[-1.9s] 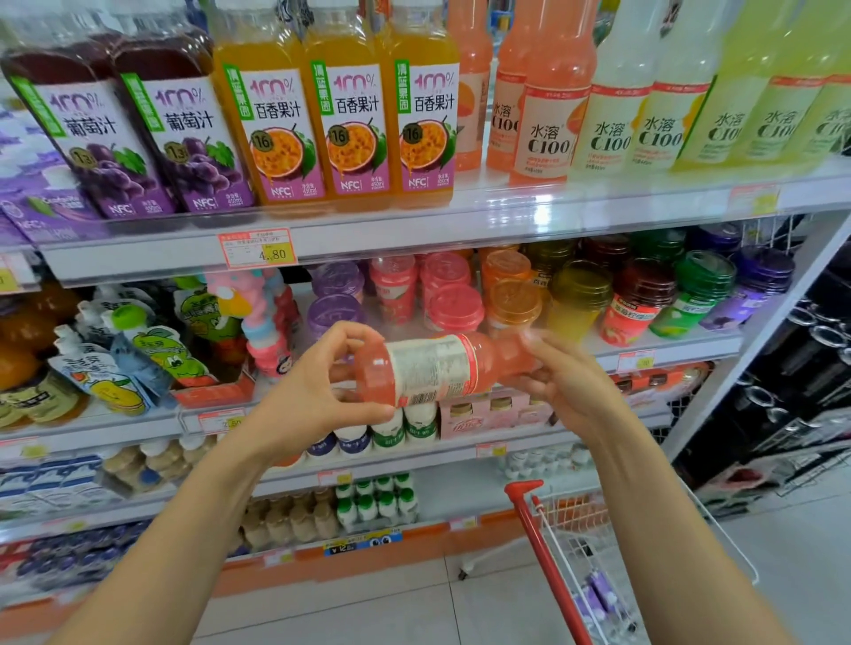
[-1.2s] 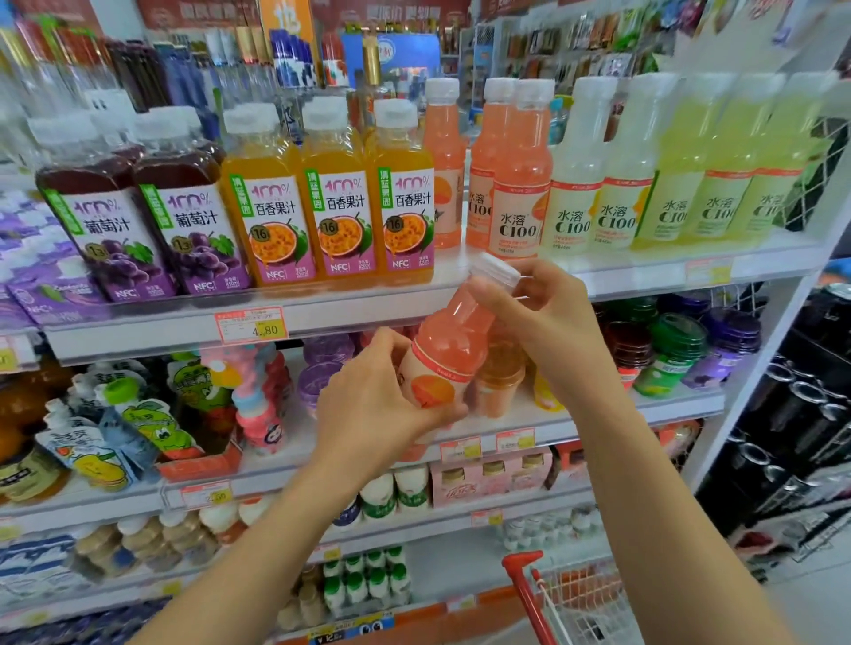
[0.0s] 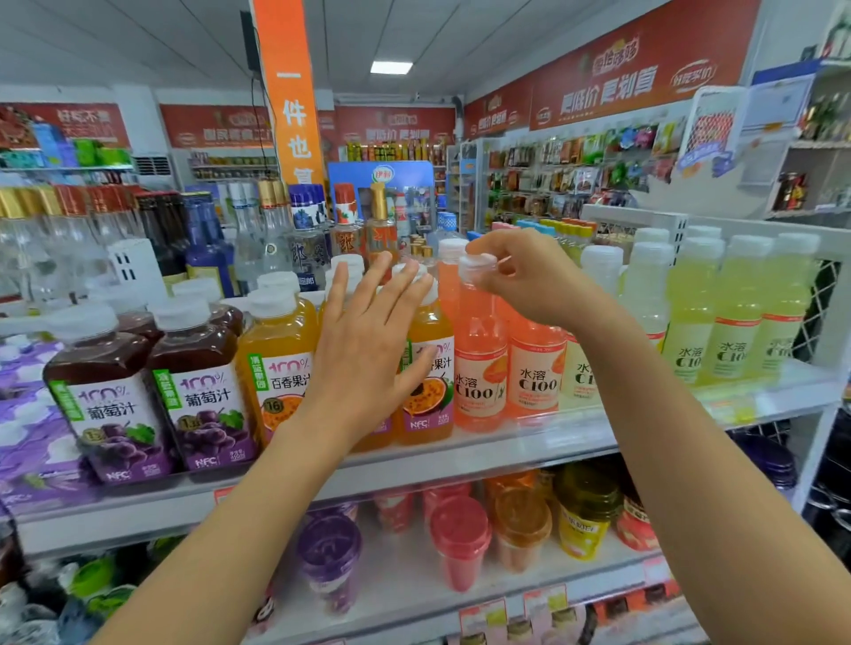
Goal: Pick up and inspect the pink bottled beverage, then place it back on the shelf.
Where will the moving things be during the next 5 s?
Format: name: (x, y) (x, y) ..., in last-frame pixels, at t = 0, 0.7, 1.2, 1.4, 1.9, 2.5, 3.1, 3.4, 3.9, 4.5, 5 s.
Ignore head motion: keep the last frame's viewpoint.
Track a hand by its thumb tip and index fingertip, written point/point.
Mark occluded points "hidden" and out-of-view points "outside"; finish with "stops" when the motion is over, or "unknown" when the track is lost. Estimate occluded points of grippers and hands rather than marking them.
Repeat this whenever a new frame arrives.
pink C100 drink bottle: (449, 293) (455, 302) (471, 239) (470, 210) (445, 278) (439, 495) (431, 543) (430, 552) (430, 519) (425, 510) (486, 350)
left hand: (436, 340)/(422, 274) (430, 333)/(422, 270) (430, 331)/(422, 274) (430, 327)/(418, 264) (383, 306)/(334, 227) (377, 616)/(348, 501) (361, 644)/(340, 578) (318, 605)/outside outside/(346, 564) outside/(364, 518) (457, 443)/(418, 340)
right hand: (477, 276)/(469, 246) (434, 259)/(449, 246) (486, 172)/(485, 183) (537, 140)/(534, 148) (573, 223)/(550, 233) (550, 463)/(519, 472) (541, 546)/(512, 534) (542, 572)/(522, 523) (524, 547)/(499, 511) (477, 460)/(470, 433) (579, 252)/(562, 255)

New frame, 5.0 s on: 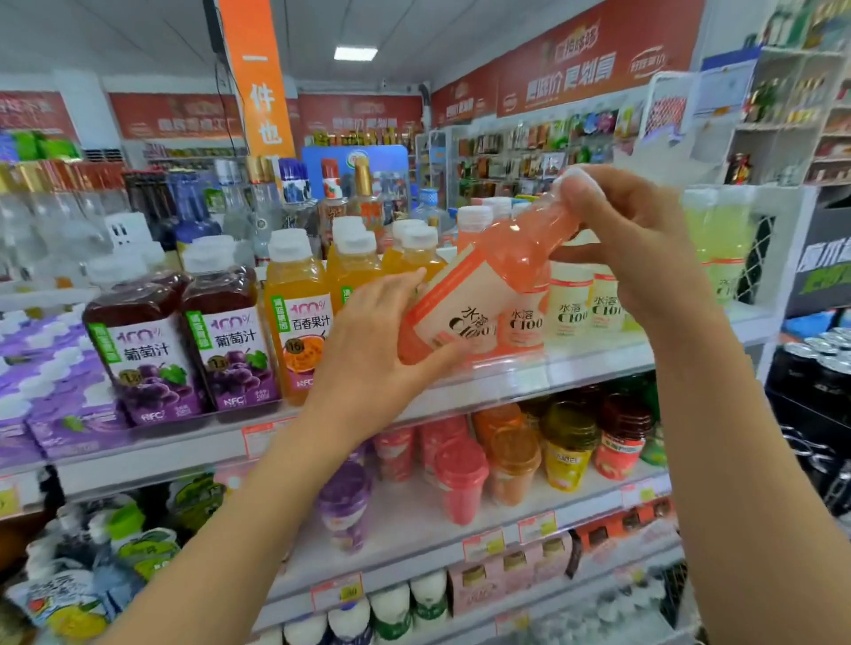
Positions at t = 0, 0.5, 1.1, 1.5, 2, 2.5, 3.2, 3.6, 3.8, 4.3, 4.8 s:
pink C100 drink bottle: (485, 282) (520, 109) (448, 212) (448, 233) (445, 242) (451, 232) stops
left hand: (472, 343)/(429, 271) (458, 243)/(417, 180) (436, 248)/(423, 225) (435, 249)/(425, 222) (436, 252)/(425, 223) (515, 316)/(525, 296) outside outside outside outside outside
right hand: (565, 179)/(550, 186) (601, 2)/(590, 20) (432, 154)/(446, 159) (429, 203)/(452, 195) (428, 205)/(443, 210) (589, 248)/(573, 245) outside outside outside outside outside

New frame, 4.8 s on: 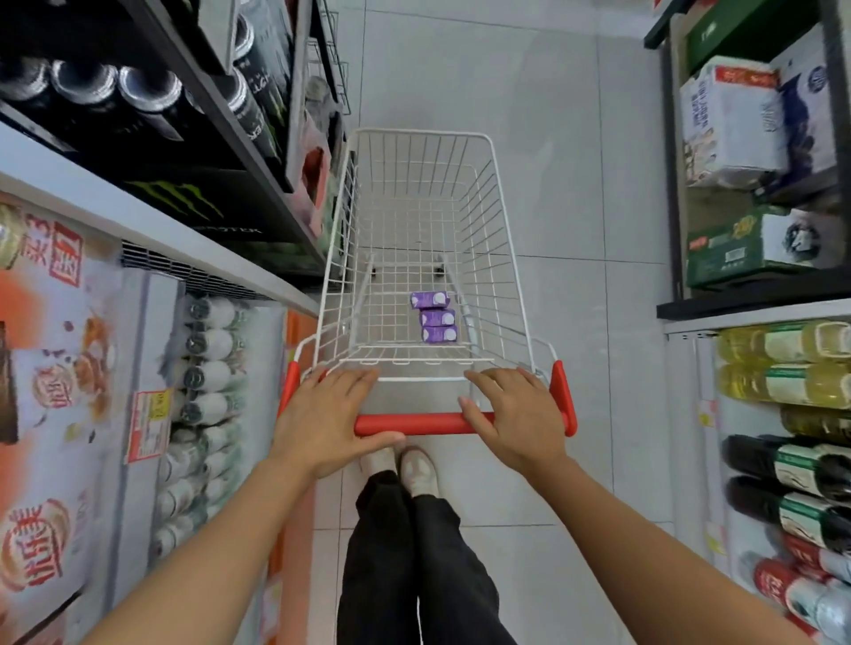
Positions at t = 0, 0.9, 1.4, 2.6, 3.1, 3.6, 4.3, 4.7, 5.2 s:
wire shopping cart with red handle: (423, 273) (399, 243) hidden hidden hidden hidden hidden hidden hidden
left hand: (401, 431)/(374, 367) (360, 376)/(334, 340) unknown
right hand: (466, 394)/(471, 376) (416, 347)/(419, 324) unknown

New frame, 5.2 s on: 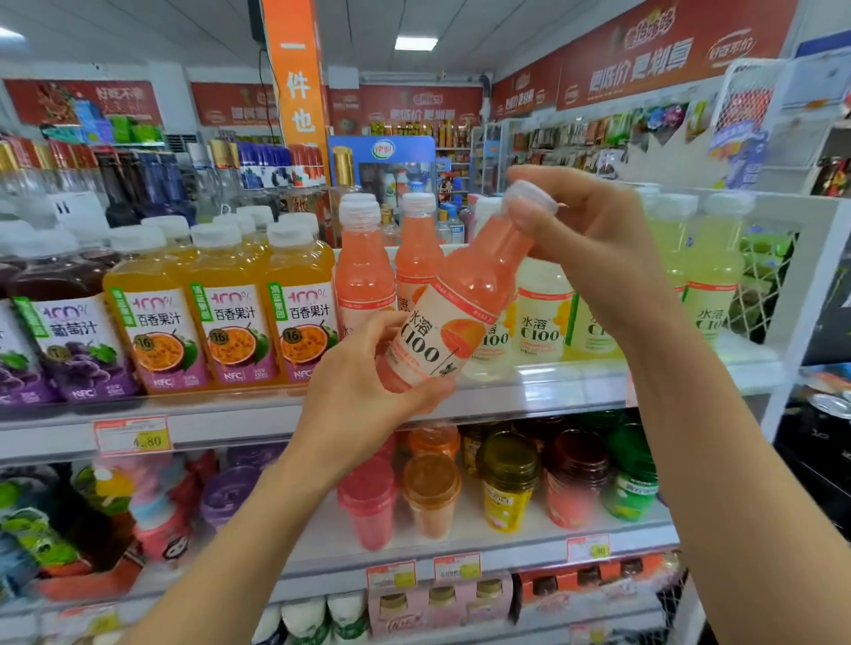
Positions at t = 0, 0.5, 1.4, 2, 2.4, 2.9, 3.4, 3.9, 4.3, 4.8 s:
pink C100 drink bottle: (459, 303) (422, 282) (423, 292) stops
pink C100 drink bottle: (418, 259) (418, 259) (412, 249) (429, 177) (477, 117) (466, 266) (479, 360) (472, 379) (458, 404) (478, 390)
left hand: (455, 385)/(426, 320) (395, 305)/(366, 228) (373, 255)/(362, 198) (372, 254)/(362, 202) (388, 210)/(355, 142) (394, 296)/(371, 229) (422, 397)/(392, 335) (434, 396)/(407, 339) (484, 432)/(449, 345) (415, 441)/(402, 362)
right hand: (512, 202)/(507, 182) (426, 200)/(411, 168) (397, 203)/(420, 189) (452, 105)/(463, 122) (598, 54)/(578, 79) (603, 232)/(561, 228) (596, 329)/(558, 321) (568, 392)/(541, 382) (499, 434)/(476, 401) (576, 383)/(550, 361)

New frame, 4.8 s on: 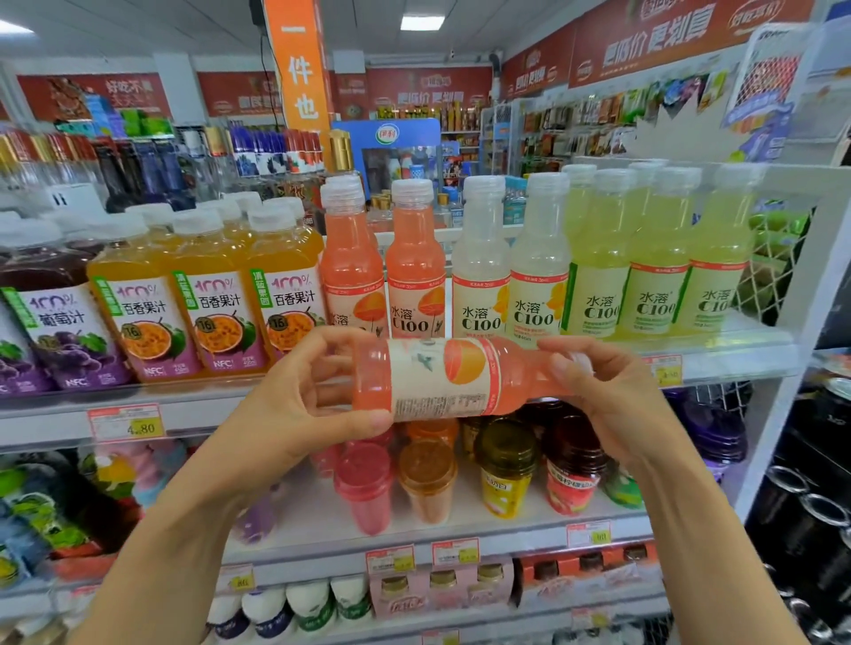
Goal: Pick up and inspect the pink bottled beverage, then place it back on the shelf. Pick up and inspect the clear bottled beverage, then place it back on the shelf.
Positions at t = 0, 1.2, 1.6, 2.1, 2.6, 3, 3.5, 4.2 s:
pink C100 drink bottle: (459, 376) (463, 64) (419, 103) (407, 159) (386, 211) (394, 209) stops
clear C100 drink bottle: (480, 266) (480, 266) (480, 266) (480, 266) (480, 266) (480, 266) (476, 271) (566, 332)
left hand: (391, 428)/(384, 348) (375, 216)/(334, 138) (377, 222)/(354, 167) (379, 223)/(363, 175) (375, 222)/(363, 176) (379, 217)/(366, 178) (440, 244)/(423, 185) (522, 382)/(493, 314)
right hand: (561, 367)/(540, 346) outside (467, 2)/outside (398, 104)/(401, 77) (381, 191)/(392, 175) (389, 138)/(401, 144) (449, 199)/(472, 179) (673, 264)/(653, 269)

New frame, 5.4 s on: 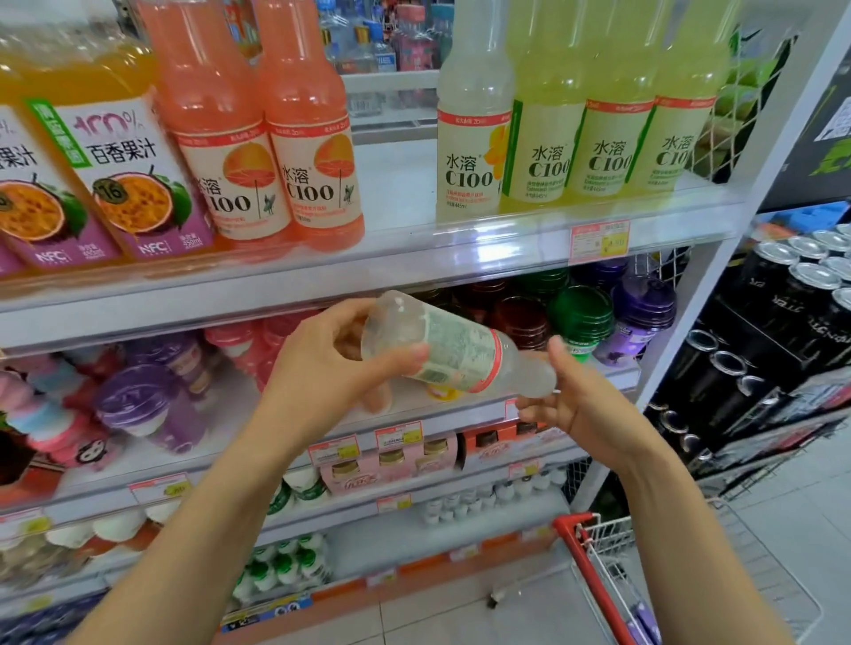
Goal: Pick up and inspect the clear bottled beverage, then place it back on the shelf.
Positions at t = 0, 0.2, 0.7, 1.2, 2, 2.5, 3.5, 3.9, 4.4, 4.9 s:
clear C100 drink bottle: (452, 350) (446, 356) (441, 365) (428, 356) (384, 181) (384, 38) (396, 115) stops
clear C100 drink bottle: (473, 117) (473, 117) (473, 117) (473, 117) (473, 117) (473, 117) (473, 117) (491, 62) (604, 155) (556, 332)
left hand: (426, 348)/(406, 312) (462, 379)/(431, 305) (390, 428)/(379, 362) (434, 412)/(424, 357) (423, 236)/(385, 156) (351, 78)/outside (399, 95)/outside (414, 114)/outside (551, 247)/(523, 152) (517, 370)/(486, 302)
right hand: (543, 339)/(509, 357) (499, 376)/(479, 372) (540, 322)/(530, 294) (463, 236)/(437, 197) outside outside outside outside (747, 12)/(712, 32) (662, 286)/(631, 281)

